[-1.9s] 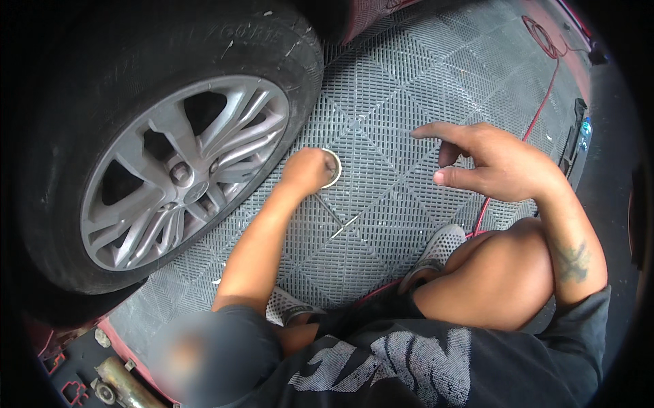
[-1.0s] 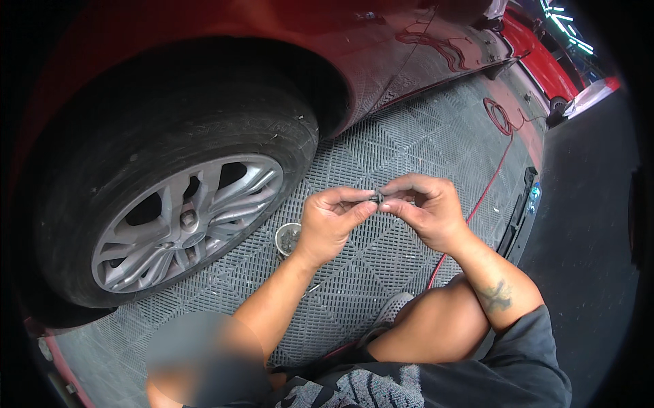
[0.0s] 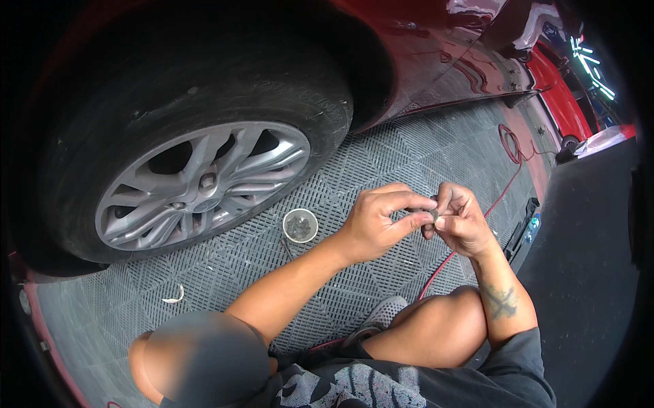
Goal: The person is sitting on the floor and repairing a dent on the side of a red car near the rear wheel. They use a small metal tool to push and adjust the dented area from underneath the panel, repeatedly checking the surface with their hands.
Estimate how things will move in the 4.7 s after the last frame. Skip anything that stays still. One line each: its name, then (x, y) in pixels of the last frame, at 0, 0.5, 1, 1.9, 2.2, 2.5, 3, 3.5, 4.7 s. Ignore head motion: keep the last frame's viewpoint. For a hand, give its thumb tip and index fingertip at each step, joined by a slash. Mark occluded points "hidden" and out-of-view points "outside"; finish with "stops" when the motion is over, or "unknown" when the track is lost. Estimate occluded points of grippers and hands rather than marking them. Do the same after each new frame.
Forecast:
small black plastic push clip: (434, 215) (422, 195) (410, 177) hidden hidden hidden hidden hidden hidden
left hand: (428, 220)/(429, 208) (431, 198)/(435, 195) (411, 185)/(409, 163) (354, 146)/(351, 142) (355, 135)/(353, 129) (360, 127)/(358, 122) (361, 125)/(358, 122) (361, 126)/(356, 121) (356, 120)/(351, 116)
right hand: (436, 223)/(442, 212) (438, 205)/(445, 200) (424, 180)/(416, 174) (382, 143)/(365, 108) (371, 140)/(358, 107) (369, 136)/(365, 109) (375, 139)/(364, 109) (375, 140)/(364, 113) (375, 138)/(365, 116)

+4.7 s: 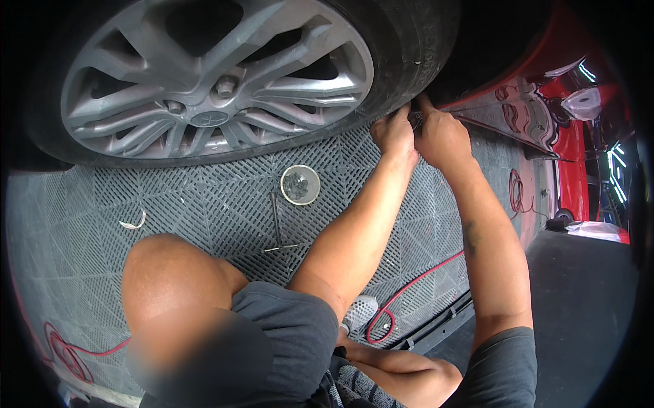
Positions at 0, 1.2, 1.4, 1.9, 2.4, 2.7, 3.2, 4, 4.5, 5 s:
left hand: (407, 98)/(402, 93) (408, 109)/(408, 106) (401, 126)/(392, 103) (400, 145)/(396, 104) (440, 152)/(418, 94) (446, 153)/(429, 91) (571, 82)/(559, 17) (551, 68)/(555, 53) (572, 114)/(556, 49) (572, 134)/(556, 44)
right hand: (420, 125)/(418, 99) (432, 174)/(438, 136) (444, 290)/(450, 254) (417, 252)/(424, 219) (401, 242)/(404, 210) (396, 251)/(400, 221) (378, 226)/(383, 196) (387, 199)/(382, 190) (383, 209)/(391, 190) (384, 218)/(392, 197)

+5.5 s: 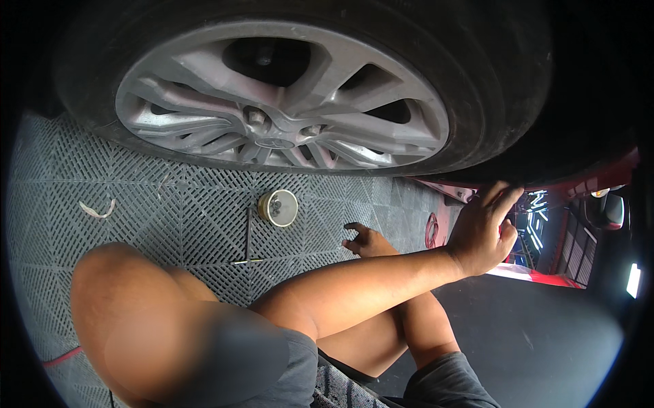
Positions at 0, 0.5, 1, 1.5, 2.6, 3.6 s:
small black plastic push clip: hidden hidden hidden hidden (441, 231) (432, 242)
left hand: (505, 223)/(518, 188) (520, 222)/(520, 180) (502, 211)/(510, 191) (450, 213)/(456, 201) (439, 233)/(443, 225) (431, 240)/(435, 238)
right hand: (343, 243)/(348, 228) (349, 258)/(355, 243) (334, 248)/(328, 233) (277, 209)/(275, 209) (448, 239)/(446, 221) (431, 248)/(432, 235)

